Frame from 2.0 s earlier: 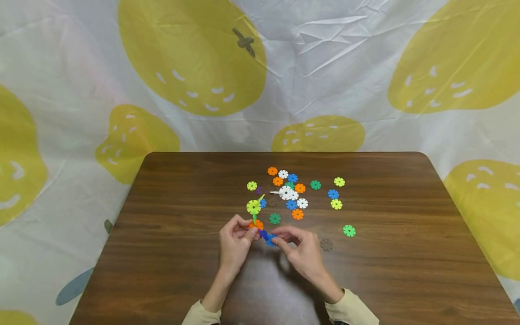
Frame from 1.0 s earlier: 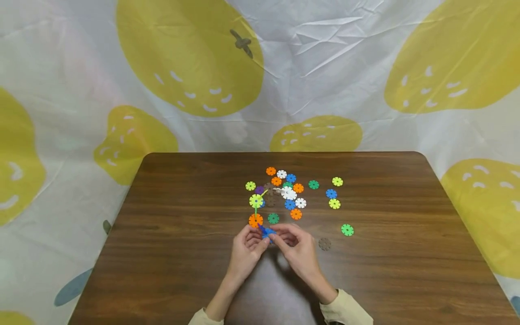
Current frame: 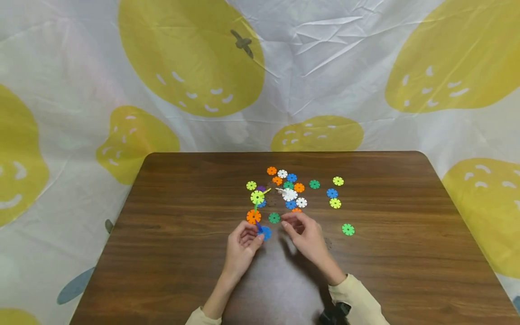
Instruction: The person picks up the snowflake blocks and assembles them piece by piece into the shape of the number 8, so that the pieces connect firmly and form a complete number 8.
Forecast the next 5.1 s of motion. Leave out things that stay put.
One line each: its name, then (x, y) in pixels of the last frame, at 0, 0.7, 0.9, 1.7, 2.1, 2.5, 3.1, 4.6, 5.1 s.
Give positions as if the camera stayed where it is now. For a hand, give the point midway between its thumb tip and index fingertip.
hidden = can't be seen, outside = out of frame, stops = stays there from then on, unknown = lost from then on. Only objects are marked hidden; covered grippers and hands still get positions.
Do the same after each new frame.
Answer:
multicolored chain of snowflake blocks: (253, 217) (251, 215) (251, 215) (250, 213) (248, 213) (250, 215) (247, 215) (247, 208) (246, 208)
orange snowflake block: (297, 211) (297, 214) (297, 216) (284, 238) (275, 232) (273, 233) (269, 233) (264, 230) (262, 231)
dark green snowflake block: (275, 218) (275, 218) (275, 218) (275, 218) (275, 218) (275, 218) (275, 218) (271, 225) (272, 228)
left hand: (265, 229) (263, 228) (263, 228) (261, 227) (260, 226) (261, 229) (259, 230) (255, 222) (253, 223)
right hand: (285, 217) (292, 217) (293, 218) (286, 232) (276, 229) (275, 231) (274, 231) (277, 224) (274, 225)

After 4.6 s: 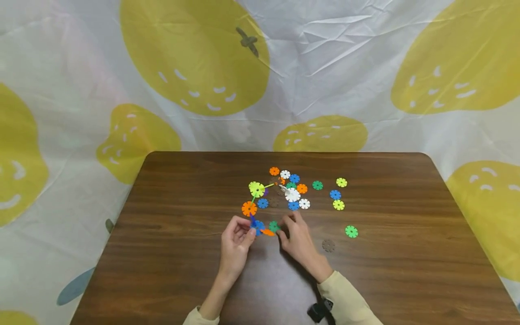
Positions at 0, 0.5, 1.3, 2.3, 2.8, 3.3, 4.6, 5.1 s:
multicolored chain of snowflake blocks: (249, 209) (249, 209) (243, 206) (257, 204) (252, 203) (234, 198) (230, 192) (233, 192)
orange snowflake block: (267, 232) (266, 233) (260, 230) (265, 233) (261, 229) (246, 223) (242, 218) (244, 219)
dark green snowflake block: (274, 226) (275, 229) (271, 238) (270, 239) (269, 235) (255, 227) (251, 222) (254, 222)
blue snowflake block: (293, 206) (293, 206) (293, 206) (293, 206) (293, 206) (293, 206) (290, 232) (284, 232)
left hand: (258, 223) (256, 224) (252, 220) (259, 221) (269, 231) (255, 225) (250, 219) (254, 220)
right hand: (280, 225) (277, 226) (274, 232) (273, 231) (272, 225) (287, 210) (293, 228) (286, 230)

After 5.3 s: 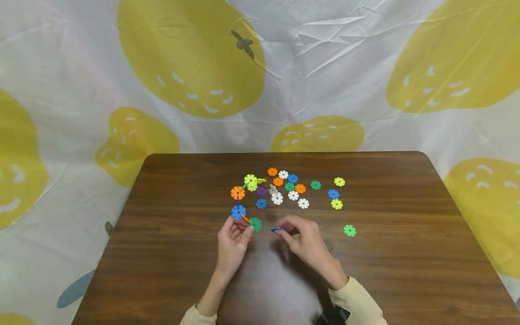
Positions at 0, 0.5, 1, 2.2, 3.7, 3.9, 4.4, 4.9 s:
blue snowflake block: (277, 229) (271, 226) (267, 233) stops
white snowflake block: (303, 203) (303, 203) (303, 203) (303, 204) (282, 230) (278, 231) (275, 231) (273, 232)
right hand: (278, 226) (274, 224) (271, 229) (298, 205) (283, 225) (280, 225) (277, 225) (275, 226)

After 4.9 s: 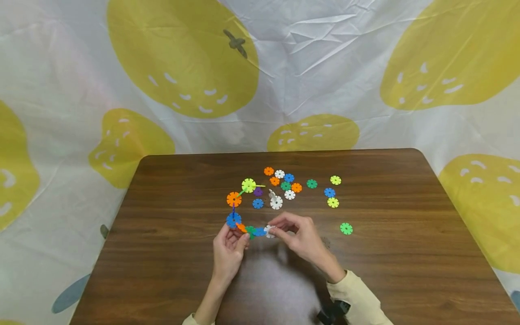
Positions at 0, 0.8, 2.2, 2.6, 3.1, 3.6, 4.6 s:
multicolored chain of snowflake blocks: (234, 199) (230, 195) (210, 190) (214, 190) (227, 187) (234, 186) (232, 188)
orange snowflake block: (241, 227) (233, 222) (213, 219) (216, 219) (224, 216) stops
dark green snowflake block: (250, 232) (241, 229) (221, 226) (222, 227) (228, 225) stops
blue snowflake block: (259, 232) (250, 230) (231, 226) (233, 228) (239, 228) stops
white snowflake block: (269, 231) (258, 229) (241, 225) (243, 227) (248, 230) stops
brown snowflake block: hidden hidden (272, 223) (264, 227) (260, 229) stops

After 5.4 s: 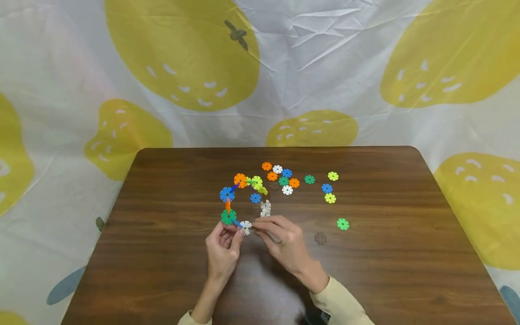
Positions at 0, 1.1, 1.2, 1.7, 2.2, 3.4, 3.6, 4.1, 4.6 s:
multicolored chain of snowflake blocks: (241, 181) (227, 178) (227, 178) (229, 177) (238, 177) (246, 178) stops
orange snowflake block: (228, 207) (216, 206) (216, 206) (218, 207) (225, 204) (230, 205) stops
light green snowflake block: (343, 224) (342, 225) (342, 225) (322, 214) (283, 218) (270, 225) stops
right hand: (259, 225) (341, 221) (341, 222) (324, 212) (285, 213) (272, 219) (273, 220) stops

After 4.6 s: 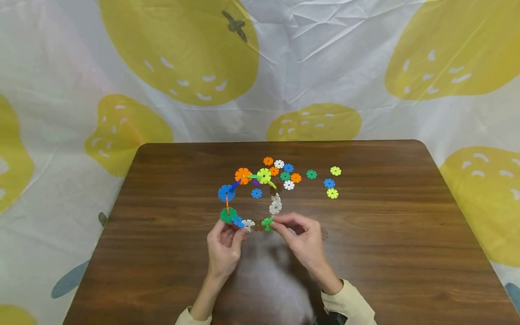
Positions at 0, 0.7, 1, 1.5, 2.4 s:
multicolored chain of snowflake blocks: (243, 176) (251, 170) (253, 171) (245, 174) (239, 173)
orange snowflake block: (227, 205) (231, 192) (231, 189) (223, 187) (216, 188)
dark green snowflake block: (228, 215) (229, 203) (228, 199) (218, 197) (212, 198)
blue snowflake block: (238, 222) (237, 212) (233, 210) (222, 208) (217, 208)
white snowflake block: (248, 226) (244, 219) (239, 217) (227, 216) (221, 216)
brown snowflake block: (258, 227) (254, 224) (248, 223) (237, 222) (231, 222)
light green snowflake block: (268, 224) (264, 222) (259, 221) (247, 223) (242, 223)
right hand: (274, 220) (271, 218) (267, 220) (285, 191) (278, 183)

